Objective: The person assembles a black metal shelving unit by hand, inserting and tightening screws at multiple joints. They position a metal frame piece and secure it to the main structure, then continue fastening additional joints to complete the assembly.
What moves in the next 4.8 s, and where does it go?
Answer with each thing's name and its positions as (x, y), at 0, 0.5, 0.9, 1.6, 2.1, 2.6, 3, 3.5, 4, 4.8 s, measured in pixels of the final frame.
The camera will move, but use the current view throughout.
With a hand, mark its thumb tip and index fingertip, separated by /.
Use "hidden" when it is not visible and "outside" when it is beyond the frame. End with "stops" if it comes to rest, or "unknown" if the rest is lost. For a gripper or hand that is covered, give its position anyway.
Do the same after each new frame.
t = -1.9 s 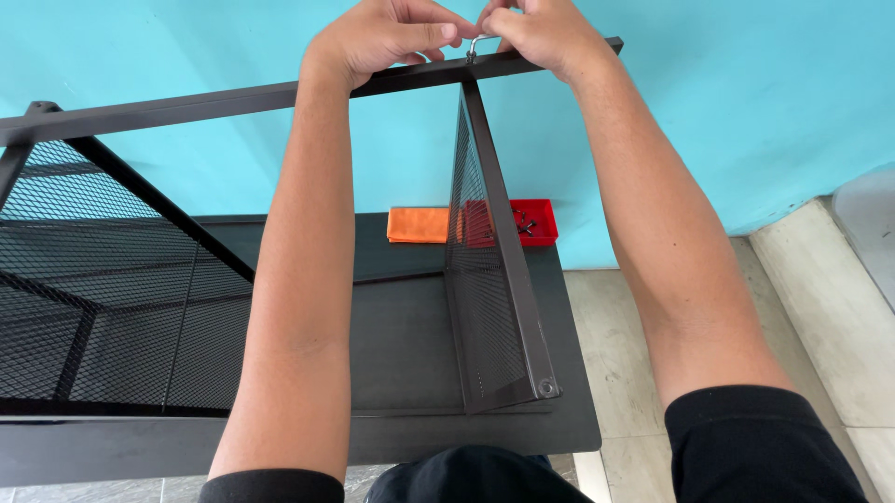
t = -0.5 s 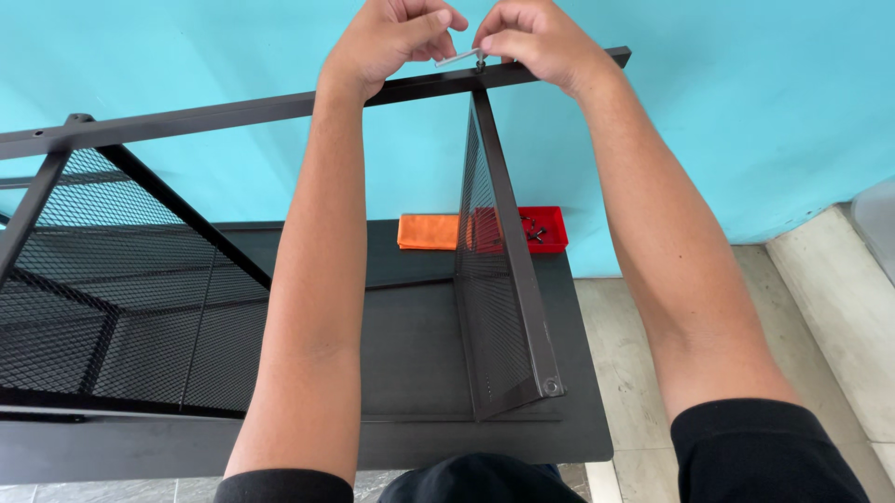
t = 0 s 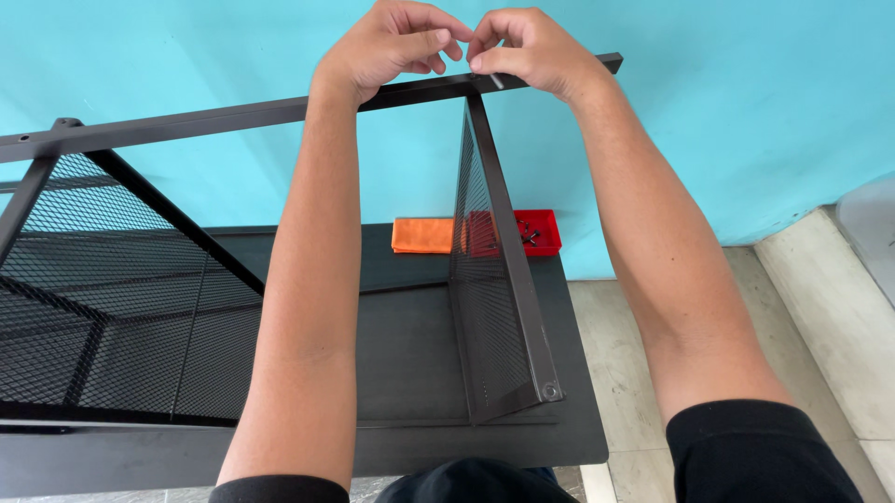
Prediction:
silver hex key: (491, 74) (487, 56) (482, 51) (462, 48) (463, 69) (464, 76) (483, 56) (482, 49) (464, 46) (450, 65)
left hand: (452, 40)/(465, 36) (452, 50)/(469, 41) (457, 52)/(474, 44) (454, 32)/(462, 41) (459, 39)/(464, 48) (459, 63)/(476, 45) (454, 65)/(474, 46) (451, 60)/(470, 43) (450, 33)/(460, 32) (457, 57)/(448, 53)
right hand: (477, 64)/(475, 58) (504, 55)/(481, 48) (491, 45)/(491, 27) (493, 55)/(470, 44) (465, 57)/(470, 52) (458, 66)/(466, 62) (501, 51)/(477, 50) (484, 27)/(493, 34) (485, 32)/(468, 45) (459, 51)/(473, 55)

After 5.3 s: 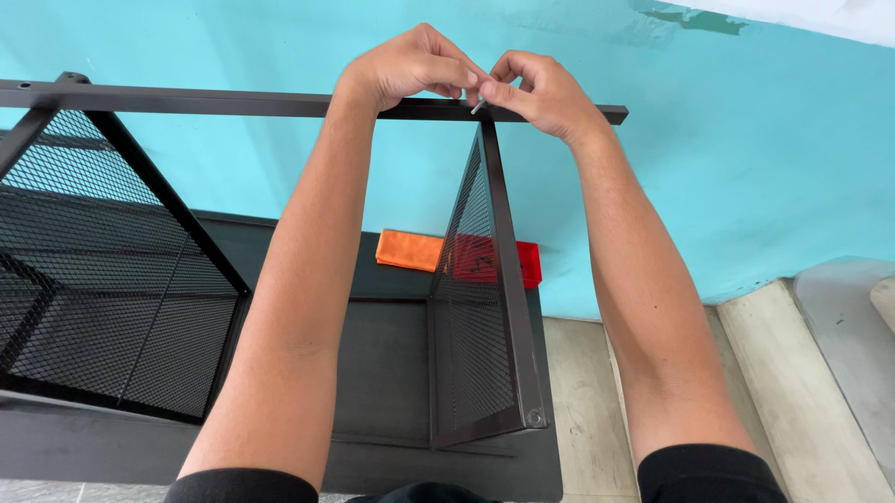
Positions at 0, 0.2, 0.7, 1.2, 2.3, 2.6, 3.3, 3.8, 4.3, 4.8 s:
silver hex key: (480, 103) (475, 106) (500, 88) (498, 79) (471, 90) (477, 100) (506, 109) (507, 91) (506, 92) (510, 62)
left hand: (473, 79)/(485, 79) (466, 93)/(491, 81) (458, 95)/(496, 80) (470, 86)/(490, 77) (459, 79)/(473, 73) (473, 100)/(487, 81) (455, 99)/(488, 88) (460, 91)/(483, 83) (458, 90)/(477, 77) (460, 94)/(467, 90)
right hand: (480, 92)/(493, 92) (473, 96)/(490, 98) (516, 86)/(499, 85) (508, 73)/(512, 74) (495, 104)/(498, 101) (499, 101)/(498, 102) (491, 101)/(494, 104) (488, 104)/(481, 93) (484, 101)/(480, 95) (496, 65)/(490, 66)

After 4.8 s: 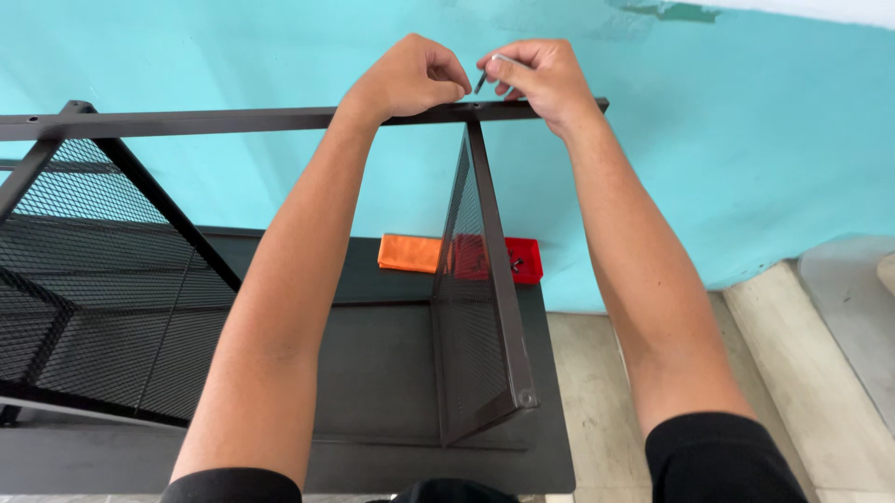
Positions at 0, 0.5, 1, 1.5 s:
silver hex key: (503, 59) (556, 39) (568, 203) (620, 339)
black screw: (480, 84) (519, 47) (547, 200) (600, 342)
left hand: (455, 93)/(462, 89) (456, 118)/(459, 110) (501, 198)/(516, 158) outside
right hand: (489, 63)/(483, 64) (538, 34)/(530, 29) (576, 195)/(564, 187) (625, 339)/(614, 331)

